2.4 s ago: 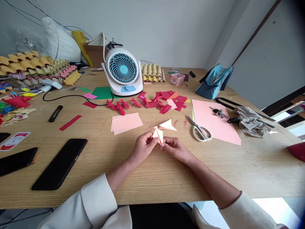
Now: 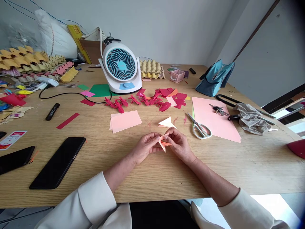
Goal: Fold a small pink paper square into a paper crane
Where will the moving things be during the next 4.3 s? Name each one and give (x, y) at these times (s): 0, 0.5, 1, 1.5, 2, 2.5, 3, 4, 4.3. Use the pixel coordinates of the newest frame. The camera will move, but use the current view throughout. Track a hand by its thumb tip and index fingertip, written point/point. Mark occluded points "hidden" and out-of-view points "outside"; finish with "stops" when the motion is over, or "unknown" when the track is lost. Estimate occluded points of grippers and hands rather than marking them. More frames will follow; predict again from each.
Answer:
pink folded origami paper: (163, 143) (163, 148) (160, 145) (157, 143) (161, 138) (162, 135) (157, 135) (156, 138) (157, 139)
left hand: (161, 137)/(164, 139) (164, 141)/(163, 140) (162, 139)/(161, 135) (159, 136)/(156, 142) (159, 135)/(159, 141) (161, 136)/(157, 141) (160, 136)/(156, 142) (158, 133)/(153, 140) (158, 133)/(155, 139)
right hand: (164, 137)/(165, 139) (163, 138)/(164, 140) (163, 139)/(164, 142) (161, 142)/(161, 144) (161, 138)/(165, 140) (159, 140)/(162, 143) (158, 142)/(163, 146) (159, 147)/(164, 149) (160, 144)/(164, 146)

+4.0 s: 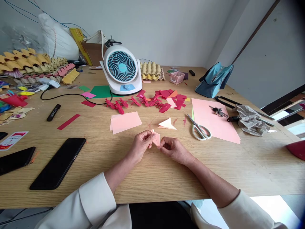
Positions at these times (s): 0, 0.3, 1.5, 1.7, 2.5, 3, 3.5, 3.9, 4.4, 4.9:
pink folded origami paper: (156, 139) (156, 139) (156, 144) (157, 144) (158, 151) (158, 150) stops
left hand: (158, 134)/(153, 141) (158, 134)/(155, 140) (157, 136)/(157, 138) (156, 136)/(157, 138) (157, 145)/(158, 146) (158, 150)/(160, 151) (154, 152)/(163, 148) (154, 157)/(163, 148) stops
right hand: (159, 148)/(163, 150) (160, 144)/(164, 147) (162, 147)/(158, 143) (163, 146)/(159, 143) (161, 146)/(160, 148) (162, 147)/(161, 150) (162, 143)/(162, 144) (162, 143)/(160, 136) (165, 146)/(163, 147) (167, 151)/(159, 148)

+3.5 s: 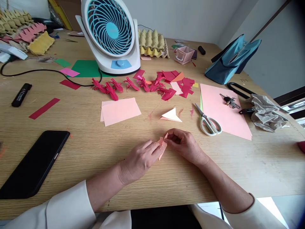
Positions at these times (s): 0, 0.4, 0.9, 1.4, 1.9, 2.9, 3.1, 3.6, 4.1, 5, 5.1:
left hand: (156, 151)/(167, 146) (156, 155)/(166, 145) (156, 154)/(166, 145) (157, 154)/(166, 144) (156, 154)/(165, 144) (160, 155)/(166, 146) (164, 154)/(166, 145) (165, 151)/(166, 141) (164, 152)/(166, 140) (162, 156)/(164, 144) (162, 156)/(165, 143)
right hand: (166, 140)/(166, 140) (166, 139)/(163, 130) (170, 143)/(168, 144) (172, 149)/(162, 146) (172, 150)/(163, 147) (171, 151)/(164, 149) stops

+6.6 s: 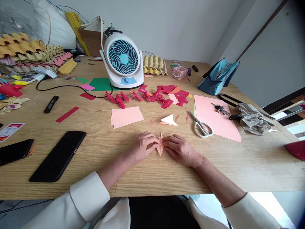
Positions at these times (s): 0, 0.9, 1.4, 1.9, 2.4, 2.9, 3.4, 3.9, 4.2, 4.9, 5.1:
left hand: (159, 143)/(159, 145) (157, 140)/(160, 142) (150, 148)/(162, 142) (149, 150)/(161, 141) (150, 154)/(161, 141) (150, 154)/(161, 142) (152, 155)/(161, 142) (153, 156)/(162, 141) (154, 157)/(161, 143) (158, 141)/(157, 141) (161, 138)/(159, 141)
right hand: (167, 149)/(161, 147) (167, 148)/(161, 147) (166, 149)/(161, 146) (167, 149)/(161, 146) (166, 149)/(162, 146) (167, 148)/(161, 146) (166, 148)/(161, 147) (166, 148)/(160, 144) (165, 147)/(159, 142) (166, 144)/(164, 143) (169, 140)/(169, 136)

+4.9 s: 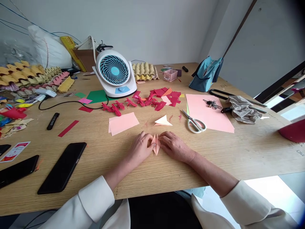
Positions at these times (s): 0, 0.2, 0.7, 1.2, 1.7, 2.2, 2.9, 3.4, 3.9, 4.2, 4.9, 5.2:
pink folded origami paper: (156, 144) (158, 141) (163, 139) (163, 139) (161, 145) (160, 143) (158, 142) (158, 139) (157, 141) (154, 142) (156, 140) (149, 140)
left hand: (154, 142)/(153, 142) (156, 139)/(154, 142) (164, 137)/(159, 140) (165, 137)/(159, 141) (161, 135)/(158, 139) (158, 133)/(156, 142) (155, 133)/(153, 137) (156, 130)/(156, 136) (161, 136)/(156, 141) (155, 133)/(152, 139) (155, 137)/(152, 141) (151, 134)/(151, 137)
right hand: (161, 144)/(159, 143) (164, 140)/(163, 136) (162, 139)/(166, 142) (160, 142)/(166, 145) (159, 145)/(166, 148) (159, 145)/(166, 147) (155, 142)/(159, 145) (154, 142)/(158, 144) (155, 142)/(160, 145) (152, 143)/(157, 147) (156, 135)/(160, 143) (149, 136)/(154, 142)

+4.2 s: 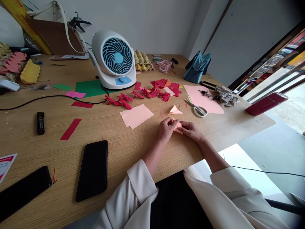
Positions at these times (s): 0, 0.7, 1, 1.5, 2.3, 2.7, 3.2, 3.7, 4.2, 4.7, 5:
pink folded origami paper: (178, 127) (181, 125) (175, 126) (174, 123) (173, 125) (173, 124) (172, 124) (173, 124) (172, 128) stops
left hand: (180, 119)/(176, 125) (180, 122)/(176, 127) (176, 120)/(174, 124) (174, 123)/(169, 129) (170, 122)/(169, 129) (173, 122)/(171, 124) (170, 124)/(170, 124) (172, 125)/(174, 127) (172, 129)/(172, 131) stops
right hand: (178, 128)/(179, 131) (182, 120)/(183, 127) (177, 122)/(177, 127) (175, 122)/(174, 124) (174, 123)/(176, 126) (174, 122)/(176, 125) (175, 122)/(174, 122) (176, 123)/(176, 125) (174, 129)/(175, 131) stops

